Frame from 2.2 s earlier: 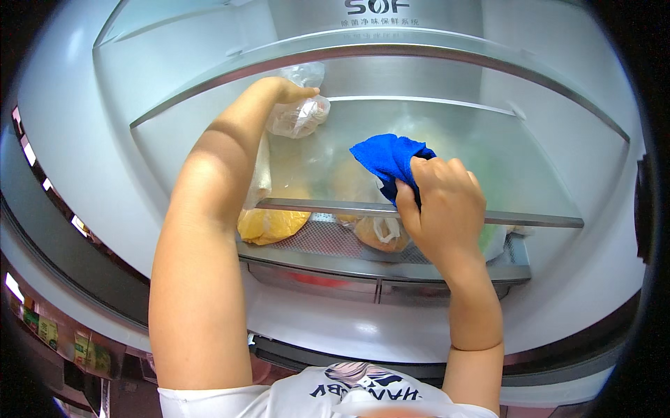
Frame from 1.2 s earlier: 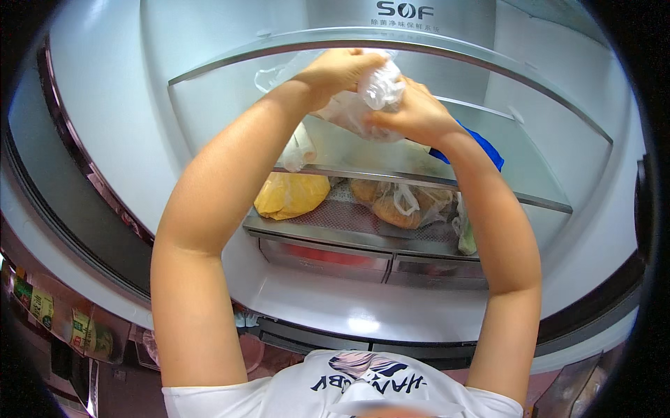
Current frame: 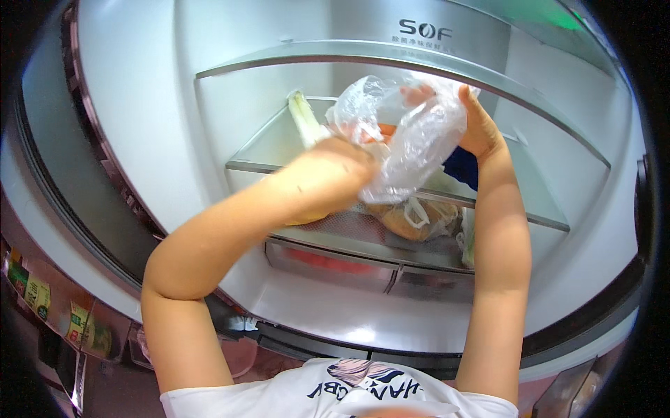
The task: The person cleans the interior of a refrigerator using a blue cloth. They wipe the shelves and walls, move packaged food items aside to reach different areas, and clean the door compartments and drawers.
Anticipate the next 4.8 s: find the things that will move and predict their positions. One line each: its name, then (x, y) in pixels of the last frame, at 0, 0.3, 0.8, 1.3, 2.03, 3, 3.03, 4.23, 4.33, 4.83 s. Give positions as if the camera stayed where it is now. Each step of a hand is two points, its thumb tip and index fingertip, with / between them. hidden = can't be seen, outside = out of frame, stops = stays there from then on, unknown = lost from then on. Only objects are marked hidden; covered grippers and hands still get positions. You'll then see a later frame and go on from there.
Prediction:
clear plastic bag of carrots: (400, 134) (391, 137) (386, 144) (378, 167) (347, 299) (359, 320) (359, 321) (359, 326) (368, 313) (364, 307)
left hand: (352, 192)/(356, 172) (379, 141)/(362, 120) (362, 82)/(367, 91) (387, 82)/(395, 88) (266, 141)/(305, 171) (290, 389)/(339, 320) (288, 390)/(338, 322) (396, 308)/(414, 278) (388, 283)/(404, 251) (371, 259)/(386, 240)
right hand: (463, 83)/(410, 86) (455, 88)/(409, 92) (421, 121)/(407, 94) (406, 110)/(403, 94) (398, 279)/(396, 263) (418, 341)/(413, 316) (420, 345)/(416, 319) (442, 301)/(442, 294) (442, 292)/(441, 282) (423, 262)/(407, 265)

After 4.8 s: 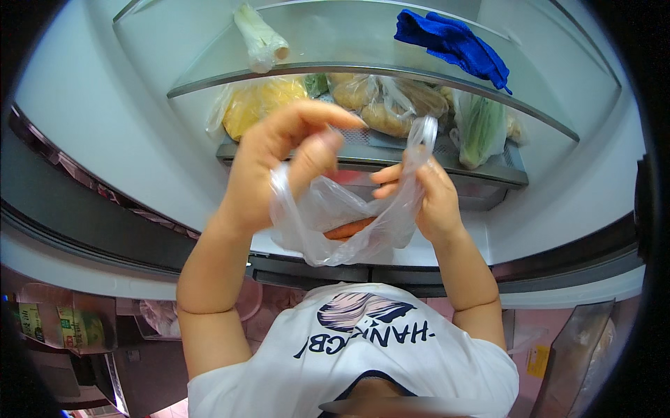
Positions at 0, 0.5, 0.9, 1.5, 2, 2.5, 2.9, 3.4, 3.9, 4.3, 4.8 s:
clear plastic bag of carrots: (348, 222) (345, 237) (357, 228) (367, 223) (363, 238) (342, 222) (341, 230) (339, 230) (366, 220) (356, 224) (352, 223)
left hand: (343, 155)/(361, 127) (400, 161)/(395, 144) (376, 184)/(356, 172) (363, 211)/(354, 207) (369, 198)/(383, 195) (323, 168)/(324, 179) (320, 183)/(315, 191) (313, 184)/(312, 191) (343, 234)/(335, 208) (329, 212)/(337, 206) (332, 211)/(334, 206)
right hand: (416, 159)/(398, 164) (360, 233)/(337, 220) (399, 155)/(368, 170) (393, 166)/(365, 178) (361, 211)/(352, 179) (355, 261)/(367, 253) (356, 286)/(367, 276) (357, 263)/(367, 257) (375, 174)/(371, 191) (387, 236)/(395, 226) (365, 245)/(352, 209)

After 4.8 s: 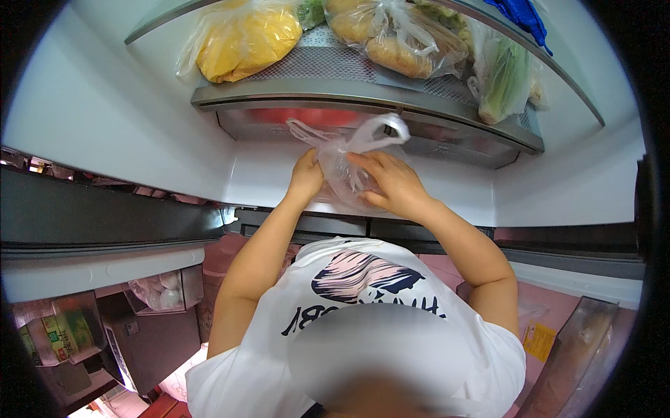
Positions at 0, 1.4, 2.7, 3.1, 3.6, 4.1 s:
clear plastic bag of carrots: (351, 172) (361, 174) (362, 191) (375, 189) (334, 133) (358, 109)
left hand: (327, 158)/(329, 153) (335, 160)/(330, 164) (348, 215)/(357, 171) (358, 225)/(358, 181) (324, 145)/(338, 127) (335, 143)/(325, 112)
right hand: (366, 199)/(352, 157) (384, 170)/(388, 162) (374, 167)/(370, 162) (385, 184)/(373, 165) (371, 158)/(350, 122) (368, 161)/(376, 113)

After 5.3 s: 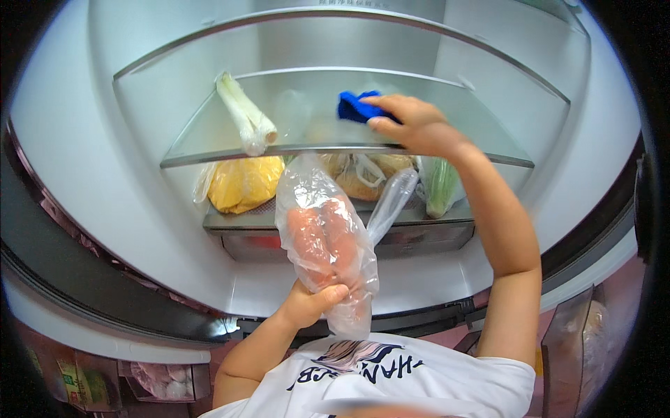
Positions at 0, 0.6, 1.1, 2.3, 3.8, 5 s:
blue cloth: (366, 108) (416, 128) (376, 129) (307, 129) (243, 131) (273, 82)
clear plastic bag of carrots: (325, 238) (371, 105) (363, 82) (368, 78) stops
plastic-wrapped leek stalks: (245, 114) (245, 114) (245, 114) (231, 113) (354, 91) (354, 91)
left hand: (340, 291)/(348, 260) (369, 113)/(360, 118) (374, 65)/(361, 72) (250, 101)/(242, 115) (314, 45)/(288, 44) (159, 108)/(177, 92)
right hand: (374, 124)/(368, 102) (345, 157)/(344, 124) (337, 157)/(334, 122) (317, 134)/(306, 122) (260, 122)/(261, 126) (280, 83)/(280, 82)

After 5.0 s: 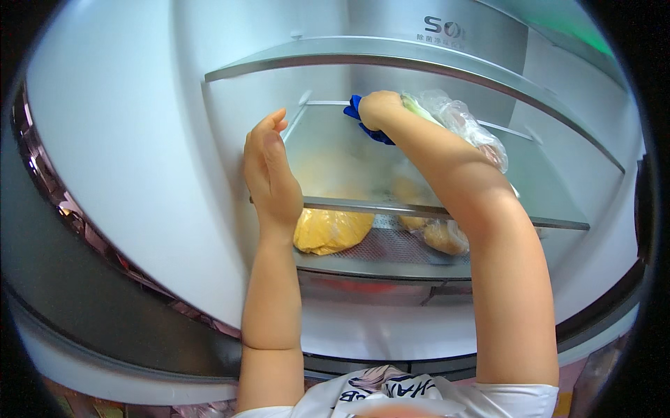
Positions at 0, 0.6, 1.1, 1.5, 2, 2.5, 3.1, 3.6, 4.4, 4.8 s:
blue cloth: (361, 115) (307, 116) (275, 201) (344, 304) (403, 168) (398, 163) (391, 132) (428, 183) (434, 192) (371, 177)
left hand: (269, 132)/(283, 114) (261, 146)/(270, 116) (189, 279)/(238, 173) (180, 313)/(239, 206) (358, 172)/(366, 144) (410, 147)/(398, 125) (411, 140)/(377, 146) (454, 212)/(415, 181) (427, 232)/(426, 176) (362, 208)/(349, 166)
right hand: (372, 119)/(370, 117) (316, 121)/(304, 114) (289, 200)/(270, 194) (329, 285)/(305, 268) (419, 164)/(400, 144) (406, 166)/(391, 148) (399, 161)/(393, 149) (427, 216)/(418, 181) (444, 220)/(437, 190) (374, 205)/(361, 175)

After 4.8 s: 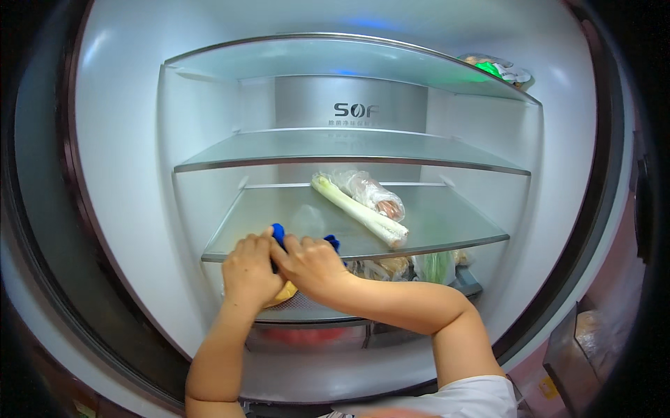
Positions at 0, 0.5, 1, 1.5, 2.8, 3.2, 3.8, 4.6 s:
blue cloth: (285, 238) (243, 239) (267, 241) (344, 242) (274, 241) (238, 237) (298, 247) (330, 332)
left hand: (281, 261)/(269, 231) (230, 257)/(216, 230) (260, 265)/(246, 232) (340, 269)/(337, 226) (277, 257)/(263, 228) (232, 253)/(218, 230) (296, 271)/(287, 237) (288, 299)/(289, 283)
right hand: (289, 258)/(276, 237) (237, 260)/(225, 237) (267, 264)/(251, 243) (358, 260)/(341, 242) (283, 255)/(269, 237) (236, 258)/(228, 239) (312, 263)/(293, 246) (345, 314)/(324, 319)

